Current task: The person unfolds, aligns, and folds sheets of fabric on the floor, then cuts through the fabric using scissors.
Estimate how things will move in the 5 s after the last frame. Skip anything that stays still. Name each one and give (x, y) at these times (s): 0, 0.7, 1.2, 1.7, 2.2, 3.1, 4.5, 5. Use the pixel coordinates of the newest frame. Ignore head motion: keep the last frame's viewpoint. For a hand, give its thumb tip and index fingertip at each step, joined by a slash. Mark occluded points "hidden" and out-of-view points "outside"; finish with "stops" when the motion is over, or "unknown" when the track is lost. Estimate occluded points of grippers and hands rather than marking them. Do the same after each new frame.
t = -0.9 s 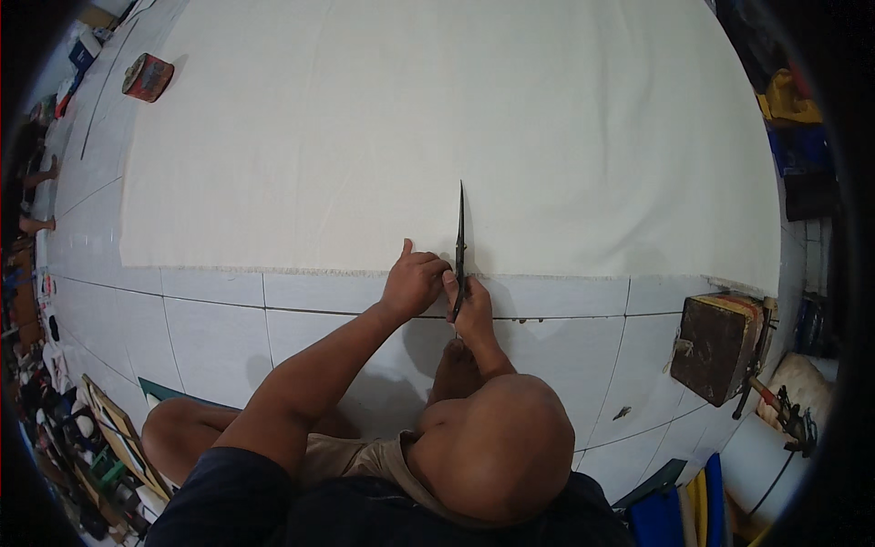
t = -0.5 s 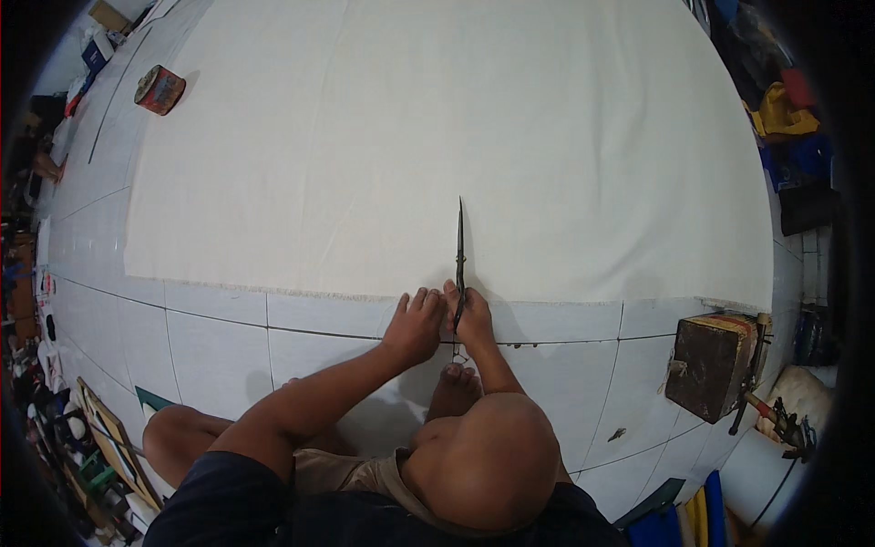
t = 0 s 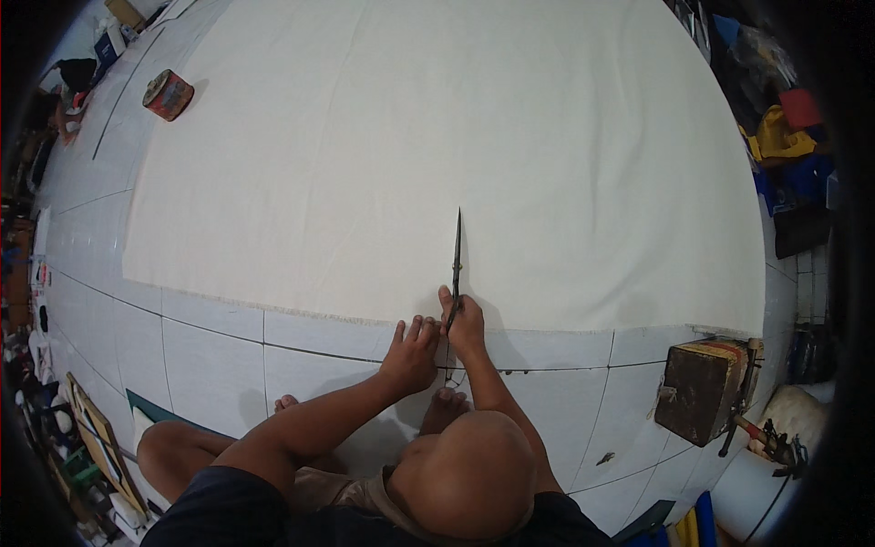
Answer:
large black scissors: (457, 268) (456, 242) (464, 165) (463, 125) (468, 102) (463, 90) (464, 31) (462, 16)
left hand: (428, 361)/(434, 324) (447, 368)/(448, 323) (446, 369)/(453, 327) (441, 373)/(449, 330) (452, 196)/(434, 164) (458, 170)/(428, 139) (432, 52)/(415, 41) (442, 37)/(424, 23)
right hand: (443, 286)/(449, 312) (443, 260)/(448, 285) (454, 174)/(456, 201) (453, 129)/(458, 160) (454, 104)/(458, 127) (455, 100)/(458, 121) (455, 34)/(460, 54) (453, 20)/(458, 35)

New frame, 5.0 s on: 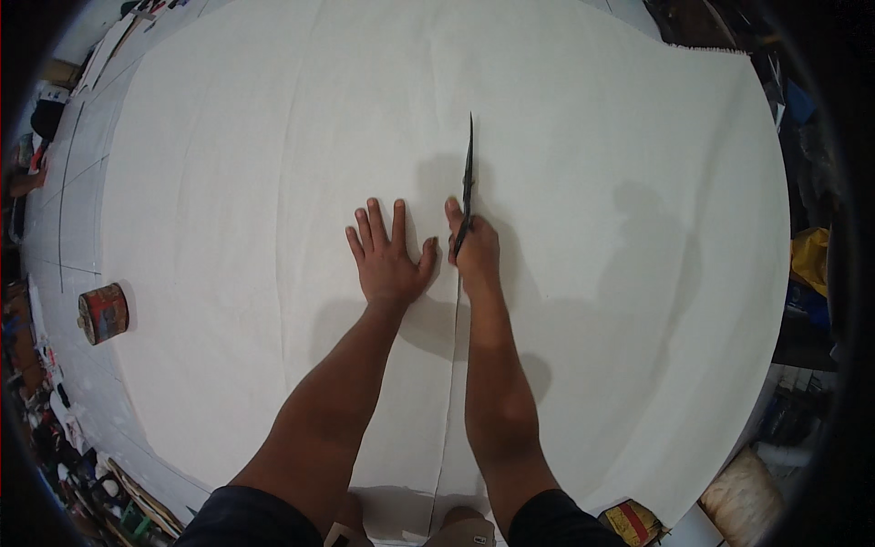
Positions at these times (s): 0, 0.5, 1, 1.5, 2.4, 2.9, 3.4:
large black scissors: (468, 183) (474, 123) (476, 60) (475, 15) (558, 132) (544, 374) (559, 461)
right hand: (449, 203)/(456, 235) (456, 139)/(465, 171) (462, 66)/(472, 98) (459, 18)/(470, 41) (522, 168)/(530, 165) (512, 388)/(543, 386) (524, 480)/(535, 484)

